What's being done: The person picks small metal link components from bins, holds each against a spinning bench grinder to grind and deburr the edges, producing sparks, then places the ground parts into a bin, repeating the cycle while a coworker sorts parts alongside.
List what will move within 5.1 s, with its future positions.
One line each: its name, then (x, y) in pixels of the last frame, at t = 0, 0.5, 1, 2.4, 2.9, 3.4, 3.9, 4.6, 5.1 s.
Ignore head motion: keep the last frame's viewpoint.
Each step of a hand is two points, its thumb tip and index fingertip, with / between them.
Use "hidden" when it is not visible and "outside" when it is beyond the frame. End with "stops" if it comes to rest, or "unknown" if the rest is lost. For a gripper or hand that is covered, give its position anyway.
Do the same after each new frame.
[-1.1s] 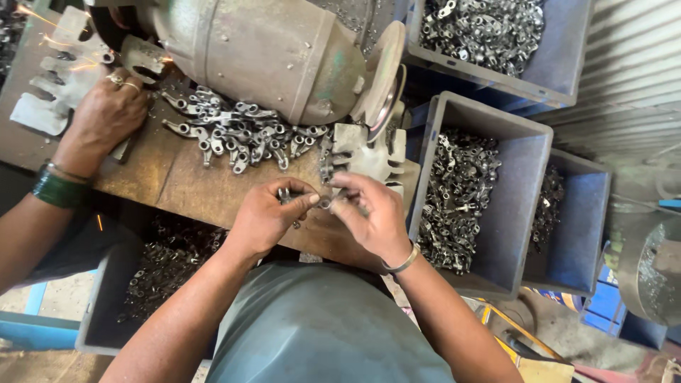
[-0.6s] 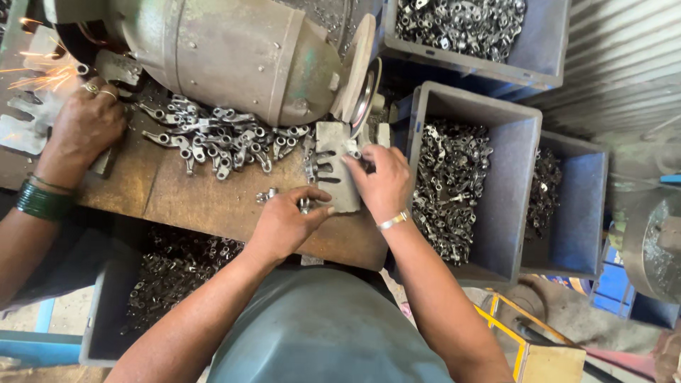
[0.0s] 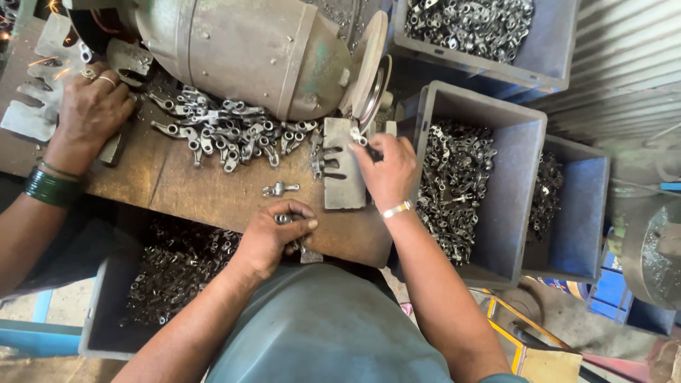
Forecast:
handful of small metal links: (285, 220) (284, 218) (243, 224) (300, 225) (310, 208) (278, 228) (267, 221) (307, 212) (305, 232)
small metal link: (361, 139) (313, 220) hidden hidden hidden hidden hidden hidden hidden
small metal link: (281, 189) (281, 189) (281, 197) (369, 155) (338, 214) hidden hidden hidden hidden
small metal link: (316, 163) (316, 163) (316, 163) (316, 163) (316, 163) (311, 168) (305, 174) (363, 168) (360, 153)
left hand: (314, 223)/(313, 218) (298, 213)/(304, 211) (249, 215)/(251, 205) (315, 216)/(314, 215) (329, 208)/(329, 199) (263, 207)/(271, 207) (277, 205)/(282, 206) (324, 207)/(325, 207) (324, 228)/(323, 232)
right hand: (353, 146)/(373, 147) (315, 226)/(321, 213) (286, 204)/(285, 187) (354, 161)/(374, 164) (338, 226)/(344, 221) (310, 180)/(311, 152) (306, 188)/(310, 151) (352, 178)/(368, 165) (353, 160)/(370, 157)

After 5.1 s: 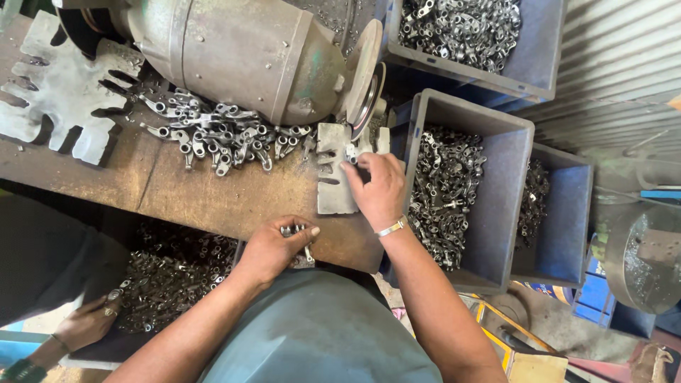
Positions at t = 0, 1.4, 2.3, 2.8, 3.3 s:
handful of small metal links: (297, 236) (318, 214) (383, 226) hidden hidden
small metal link: (353, 157) (351, 208) hidden hidden hidden
left hand: (317, 233)/(316, 236) (338, 216)/(341, 204) (391, 224)/(387, 210) (241, 125)/(239, 109) (319, 204)/(322, 187)
right hand: (346, 164)/(362, 162) (366, 218)/(376, 212) (383, 246)/(388, 242) (327, 239)/(339, 236) (338, 220)/(351, 193)

